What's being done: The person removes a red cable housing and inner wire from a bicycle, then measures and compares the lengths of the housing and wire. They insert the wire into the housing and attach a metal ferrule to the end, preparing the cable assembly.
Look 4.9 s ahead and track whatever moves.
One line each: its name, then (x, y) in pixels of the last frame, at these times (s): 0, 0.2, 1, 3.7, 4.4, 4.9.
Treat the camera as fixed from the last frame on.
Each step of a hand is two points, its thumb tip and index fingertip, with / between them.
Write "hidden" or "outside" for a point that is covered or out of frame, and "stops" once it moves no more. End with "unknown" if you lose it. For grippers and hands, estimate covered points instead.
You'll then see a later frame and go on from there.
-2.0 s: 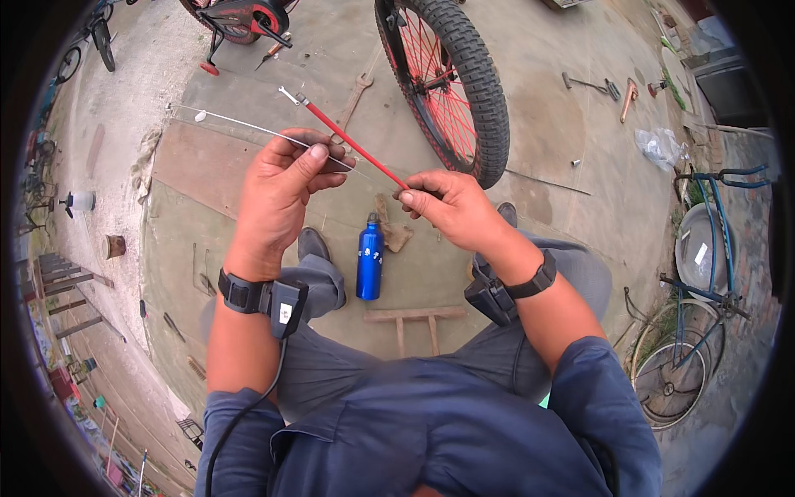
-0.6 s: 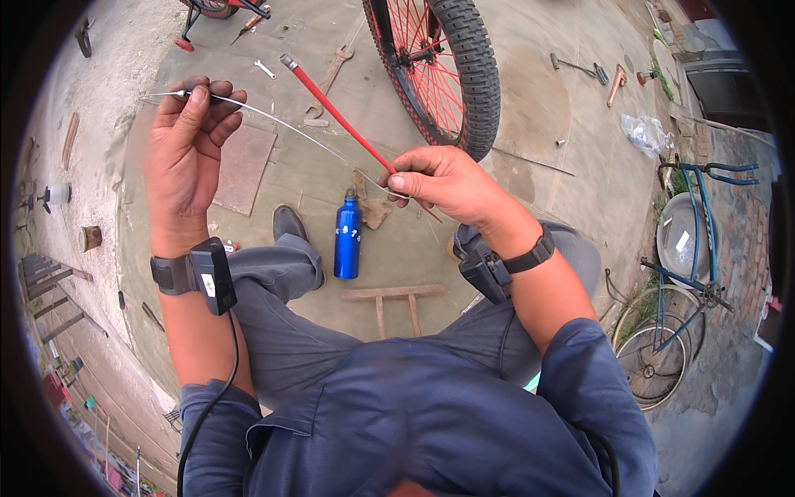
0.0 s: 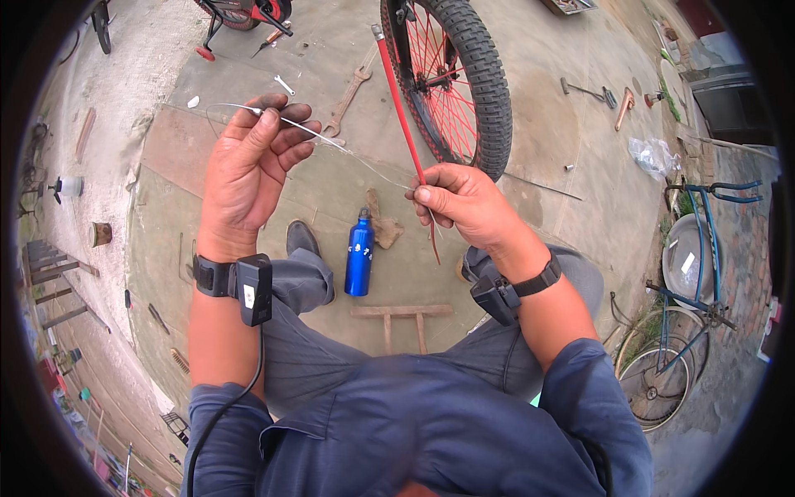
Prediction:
red cable housing with metal ferrule: (412, 152) (427, 146) (432, 138) (381, 171) stops
thin steel inner cable wire: (325, 138) (340, 142) (367, 148) (136, 111) stops
left hand: (261, 114)/(283, 99) (279, 112)/(307, 100) (384, 164)/(393, 149) (220, 95)/(211, 88) unknown
right hand: (419, 189)/(408, 194) (426, 188)/(417, 190) (435, 188)/(424, 191) (416, 202)/(412, 201) unknown

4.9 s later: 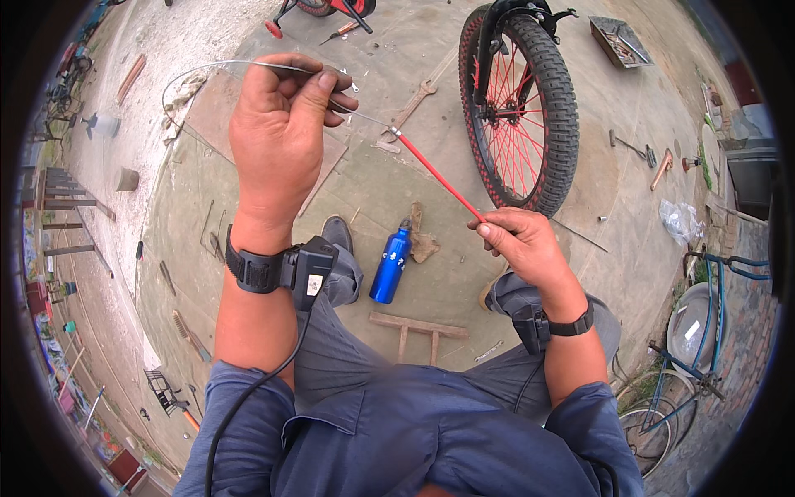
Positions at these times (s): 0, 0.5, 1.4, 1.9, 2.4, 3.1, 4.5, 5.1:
red cable housing with metal ferrule: (452, 190) (446, 194) (486, 186) (489, 193) (482, 202) stops
thin steel inner cable wire: (230, 61) (252, 50) (389, 106) (385, 146) (420, 148) (424, 139) (386, 150) (386, 148)
left hand: (326, 77)/(320, 66) (365, 98)/(361, 87) (455, 177)/(452, 156) (461, 190)/(461, 174) (468, 192)/(466, 187) (465, 183)/(464, 175) (454, 184)/(450, 171) (461, 184)/(457, 169)
right hand: (478, 227)/(472, 225) (475, 229)/(470, 223) (489, 199)/(479, 185) (493, 203)/(479, 197) (488, 213)/(480, 207) (490, 212)/(476, 206) (492, 206)/(471, 215) (491, 207)/(465, 216)

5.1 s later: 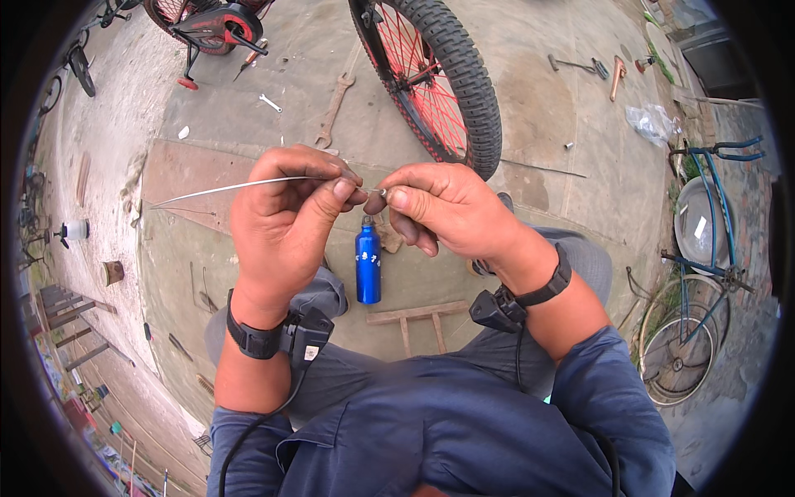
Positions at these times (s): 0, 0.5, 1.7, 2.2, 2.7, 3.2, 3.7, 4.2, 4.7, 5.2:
red cable housing with metal ferrule: (383, 193) (401, 180) (402, 204) (408, 189) (399, 196) (397, 194) (405, 180) (393, 200) stops
thin steel inner cable wire: (255, 183) (279, 155) (391, 206) (378, 193) (384, 198) (388, 195) (373, 188) (371, 200) (383, 203) (377, 202)
left hand: (345, 182)/(334, 169) (307, 230)/(308, 208) (377, 215)/(372, 208) (367, 207)/(364, 196) (365, 206)/(368, 196) (373, 205)/(375, 199) (356, 199)/(353, 189) (352, 205)/(351, 200) (369, 207)/(368, 202) (357, 207)/(358, 203)
right hand: (390, 191)/(374, 209) (410, 183)/(405, 184) (410, 209)/(408, 199) (412, 198)/(410, 188) (410, 205)/(408, 193) (408, 201)/(409, 191) (411, 190)/(409, 182) (397, 212)/(396, 203) stops

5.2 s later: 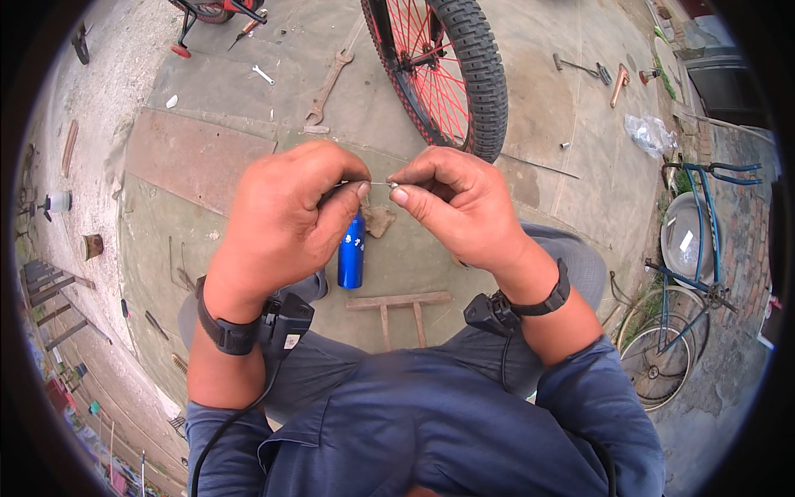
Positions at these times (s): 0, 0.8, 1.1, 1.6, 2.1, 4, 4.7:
thin steel inner cable wire: (374, 183) (382, 188) (384, 188) (383, 188) (393, 189) (390, 195) (392, 185)
left hand: (351, 186)/(353, 182) (361, 191)/(364, 188) (366, 193)/(367, 185) (362, 191)/(361, 186) (375, 194)/(375, 186) (377, 200)/(374, 195) (378, 189)/(377, 184)

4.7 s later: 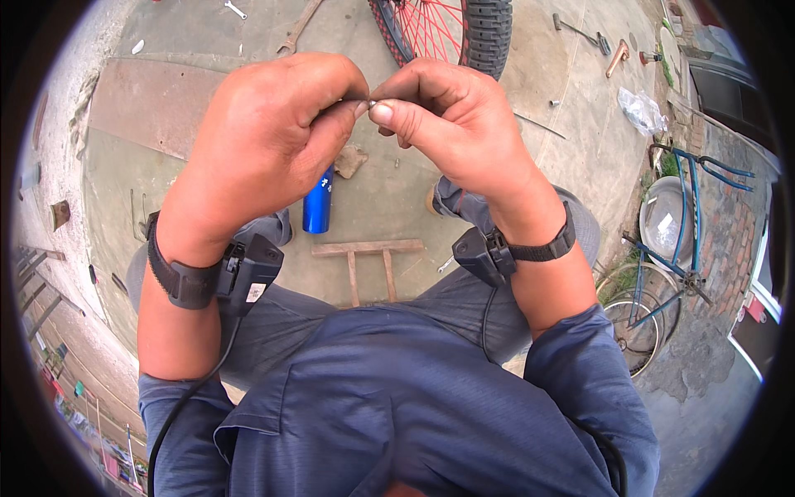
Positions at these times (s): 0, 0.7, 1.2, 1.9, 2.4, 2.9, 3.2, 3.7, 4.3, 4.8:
red cable housing with metal ferrule: (373, 104) (376, 102) (378, 100) (381, 97) (374, 109) (378, 106) (375, 107) (371, 107) (369, 106) (461, 165)
thin steel inner cable wire: (366, 103) (364, 102) (353, 94) (356, 93) (368, 106) (362, 103) (368, 105) (366, 106) (362, 104) hidden
left hand: (349, 108)/(348, 101) (339, 106)/(340, 99) (327, 99)/(325, 90) (335, 103)/(333, 94) (351, 113)/(349, 106) (337, 108)/(334, 101) (350, 110)/(346, 101) (348, 112)/(349, 105) (349, 107)/(346, 101) (297, 60)/(304, 44)
right hand: (376, 114)/(376, 110) (375, 115)/(373, 111) (381, 108)/(381, 105) (383, 110)/(383, 107) (376, 118)/(377, 114) (381, 116)/(381, 114) (381, 115)/(381, 114) (374, 113)/(377, 116) (375, 114)/(376, 115) (374, 69)/(372, 70)

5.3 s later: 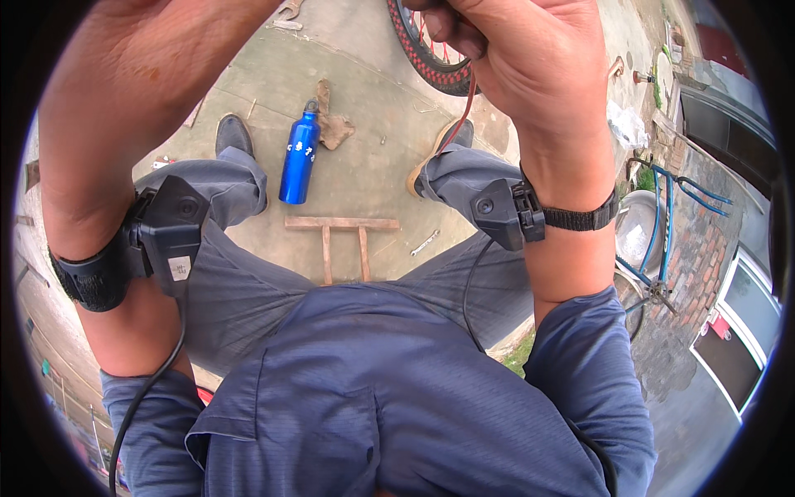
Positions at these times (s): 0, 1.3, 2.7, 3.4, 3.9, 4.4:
red cable housing with metal ferrule: (471, 93) (416, 63) (433, 75) (423, 76) (425, 71) (426, 82)
right hand: outside outside (377, 3)/(378, 4) outside outside (376, 8)/(380, 9)

